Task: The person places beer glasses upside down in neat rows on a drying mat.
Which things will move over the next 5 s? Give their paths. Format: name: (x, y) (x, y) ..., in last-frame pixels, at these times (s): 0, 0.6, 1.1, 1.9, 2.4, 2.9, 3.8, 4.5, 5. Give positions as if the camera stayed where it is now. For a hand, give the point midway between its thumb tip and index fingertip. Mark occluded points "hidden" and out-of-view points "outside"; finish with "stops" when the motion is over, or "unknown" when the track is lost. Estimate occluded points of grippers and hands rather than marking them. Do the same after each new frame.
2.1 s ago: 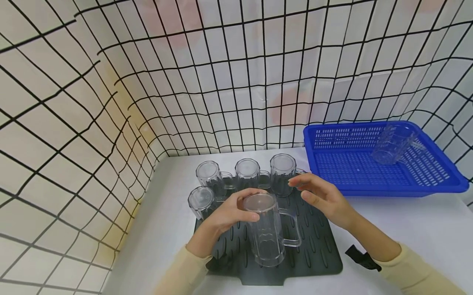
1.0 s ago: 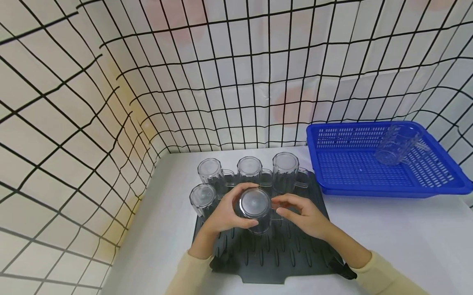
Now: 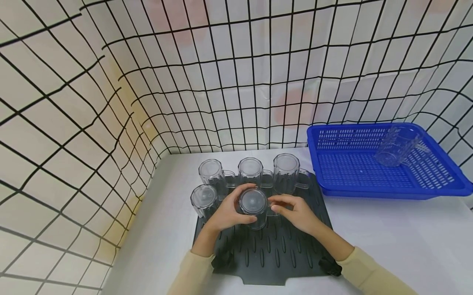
left hand: (258, 200) (258, 197) (256, 196) (240, 211) (219, 233) (206, 240) (217, 250) (217, 249) unknown
right hand: (273, 203) (273, 201) (283, 196) (322, 187) (353, 176) (384, 165) (421, 149) (428, 150) (424, 153)

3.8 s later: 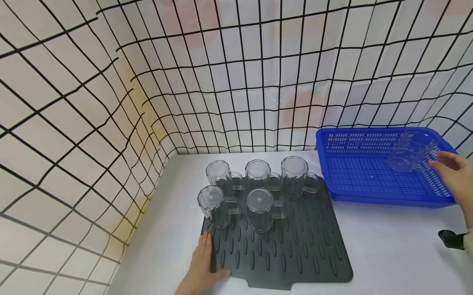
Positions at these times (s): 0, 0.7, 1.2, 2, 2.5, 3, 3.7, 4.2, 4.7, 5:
clear beer mug with handle: (409, 152) (409, 152) (409, 152) (411, 154) (411, 156) (407, 151) (406, 141) (394, 143) (382, 146) (375, 150)
right hand: (436, 154) (444, 156) (439, 158) (425, 162) (430, 158) (430, 152) (428, 143) (416, 148) (405, 152) (400, 156)

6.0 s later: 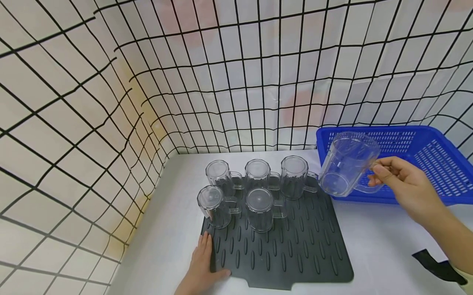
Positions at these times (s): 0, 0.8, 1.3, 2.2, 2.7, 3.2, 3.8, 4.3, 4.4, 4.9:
clear beer mug with handle: (347, 164) (325, 178) (312, 183) (304, 190) (301, 195) (301, 205) (302, 231) (304, 248) stops
right hand: (373, 170) (351, 181) (340, 185) (334, 191) (329, 196) (329, 208) (334, 236) (333, 259) (334, 263) (345, 234)

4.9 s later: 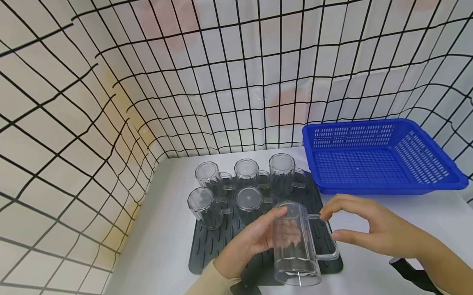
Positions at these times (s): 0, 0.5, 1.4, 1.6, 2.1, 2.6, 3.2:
clear beer mug with handle: (295, 243) (295, 237) (292, 230) (292, 228) (294, 223) (296, 214) (296, 206)
left hand: (295, 217) (295, 210) (294, 204) (297, 206) (299, 212) (301, 208) (301, 201)
right hand: (329, 226) (337, 205) (328, 203) (324, 206) (320, 211) (322, 210) (319, 204)

